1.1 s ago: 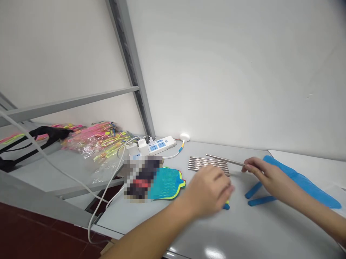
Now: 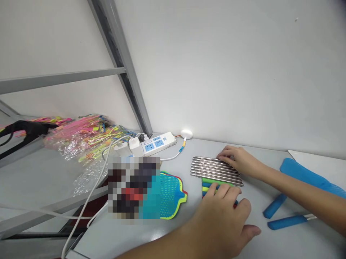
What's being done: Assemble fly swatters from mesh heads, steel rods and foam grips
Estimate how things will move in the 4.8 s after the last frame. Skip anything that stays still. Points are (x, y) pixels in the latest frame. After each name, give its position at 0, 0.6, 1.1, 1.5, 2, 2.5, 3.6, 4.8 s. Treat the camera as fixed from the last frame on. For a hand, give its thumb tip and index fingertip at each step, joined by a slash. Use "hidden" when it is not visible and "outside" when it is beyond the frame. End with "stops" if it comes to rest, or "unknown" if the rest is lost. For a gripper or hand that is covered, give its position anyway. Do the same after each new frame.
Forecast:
blue mesh swatter head: (327, 187) (327, 187) outside (337, 238) outside (240, 232) (208, 240) (166, 193)
steel rod: (310, 217) (310, 217) (322, 231) outside outside outside outside outside
blue foam grip: (287, 222) (287, 222) (299, 238) hidden hidden hidden hidden hidden
left hand: (263, 236)/(246, 210) (255, 221)/(245, 201) (277, 245)/(272, 228) outside outside outside/(238, 254) outside (151, 197)/(148, 176)
right hand: (220, 156)/(217, 161) (261, 176)/(252, 166) (330, 233)/(314, 232) unknown

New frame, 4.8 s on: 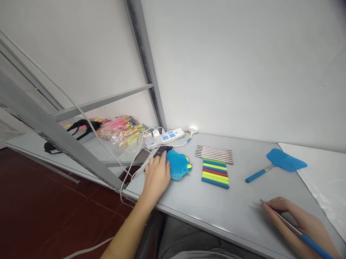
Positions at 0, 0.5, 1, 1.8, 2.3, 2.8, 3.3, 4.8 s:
steel rod: (282, 218) (283, 218) (282, 217) (295, 227) hidden hidden hidden (193, 155)
blue foam grip: (317, 248) (317, 248) (315, 246) (312, 245) (176, 152) (171, 160) (172, 158) (180, 147)
left hand: (169, 161)/(167, 151) (187, 178)/(181, 163) (183, 167)/(182, 165) (190, 171)/(187, 168) (176, 185)/(173, 171) (186, 180)/(186, 175) (187, 186)/(187, 176) (193, 176)/(192, 164)
right hand: (267, 211)/(268, 209) (268, 210)/(269, 210) (271, 211)/(269, 210) (266, 201)/(266, 212) (181, 154)/(180, 158) (178, 159)/(180, 160) (180, 158)/(184, 161) (188, 156)/(197, 166)

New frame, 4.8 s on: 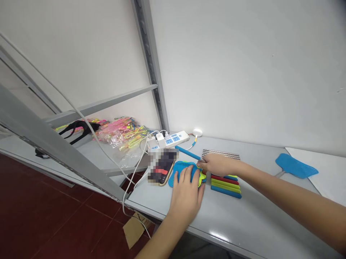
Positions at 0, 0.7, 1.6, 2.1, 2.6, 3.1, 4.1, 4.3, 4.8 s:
steel rod: (202, 161) (209, 164) (218, 171) hidden hidden hidden (305, 199) (289, 208) (290, 207)
blue foam grip: (188, 153) (191, 161) (198, 170) (239, 213) (258, 214) (278, 215) (252, 209) (240, 209) (230, 197)
left hand: (202, 184)/(200, 170) (195, 181)/(194, 171) (194, 177)/(195, 171) (233, 211)/(228, 211) (323, 209)/(289, 199) (274, 221)/(259, 206) (254, 212)/(257, 211) (233, 211)/(237, 212) (222, 203)/(227, 200)
right hand: (197, 162)/(207, 173) (205, 167)/(209, 174) (210, 174)/(221, 177) (250, 210)/(263, 227) (306, 213)/(285, 214) (280, 221)/(286, 236) (316, 209)/(302, 198) (304, 216)/(291, 204) (301, 213)/(290, 204)

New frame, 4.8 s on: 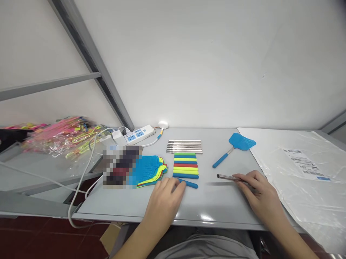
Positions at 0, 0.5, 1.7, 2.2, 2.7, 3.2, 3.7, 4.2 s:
steel rod: (232, 178) (232, 178) (232, 179) (231, 179) (231, 178) (233, 180) (248, 192) (223, 187)
left hand: (180, 190)/(185, 187) (191, 204)/(195, 194) (192, 206)/(195, 190) (192, 206)/(195, 190) (193, 207)/(195, 191) (191, 206)/(195, 190) (193, 201)/(194, 181) (187, 193)/(190, 199)
right hand: (239, 181)/(233, 176) (238, 182)/(233, 178) (237, 183)/(233, 180) (236, 183)/(232, 180) (236, 184)/(232, 180) (237, 184)/(232, 179) (230, 187)/(226, 186) (216, 187)/(211, 187)

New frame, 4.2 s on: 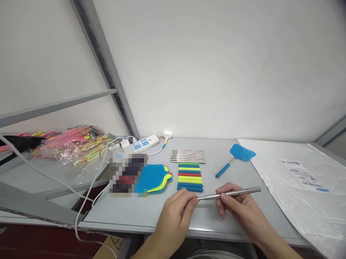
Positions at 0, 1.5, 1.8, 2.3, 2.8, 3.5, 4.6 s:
steel rod: (228, 194) (186, 148) stops
blue mesh swatter head: (242, 153) (242, 153) (242, 153) (242, 153) (242, 153) (270, 173) (276, 194)
steel rod: (232, 161) (232, 161) (232, 161) (232, 161) (232, 161) (235, 174) hidden
blue foam grip: (222, 170) (222, 170) (222, 170) (222, 170) (222, 170) (216, 174) (210, 212)
left hand: (195, 200)/(197, 206) (179, 197)/(184, 195) (181, 197)/(187, 194) (181, 196)/(187, 192) (181, 195)/(188, 193) (183, 197)/(189, 192) (206, 219)/(199, 226)
right hand: (221, 195)/(217, 195) (190, 147)/(190, 148) (188, 146)/(188, 149) (190, 148)/(189, 151) (201, 145)/(199, 148) (238, 175)/(229, 178) (230, 214)/(226, 224)

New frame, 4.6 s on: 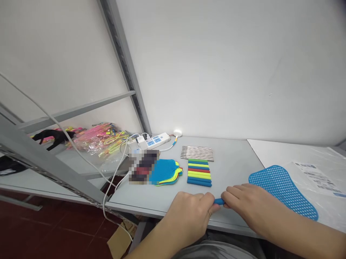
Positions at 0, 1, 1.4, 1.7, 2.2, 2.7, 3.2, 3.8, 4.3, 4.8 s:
blue mesh swatter head: (284, 190) (326, 149) (284, 158) (263, 166) (265, 167) (245, 153) (206, 179) (200, 194) (209, 206) (210, 207)
steel rod: hidden (258, 167) (248, 187) (244, 188) (244, 184) (310, 200) (280, 210) (260, 200) (269, 220) (274, 211)
blue foam grip: (218, 201) (193, 190) (205, 200) (202, 187) (202, 186) (203, 186) hidden hidden hidden hidden
left hand: (215, 206)/(208, 212) (195, 189)/(197, 195) (201, 201)/(205, 200) (196, 188)/(200, 188) (197, 186)/(199, 186) (200, 190)/(201, 188) (181, 179)/(198, 185) (190, 184)/(194, 178) (197, 196)/(200, 192) (202, 194)/(200, 201)
right hand: (237, 205)/(233, 212) (280, 162)/(268, 160) (258, 178)/(247, 175) (252, 180)/(243, 175) (254, 179)/(245, 173) (273, 178)/(278, 177) (250, 197)/(256, 200) (241, 195)/(237, 200) (240, 212)/(232, 209) (244, 211)/(231, 201)

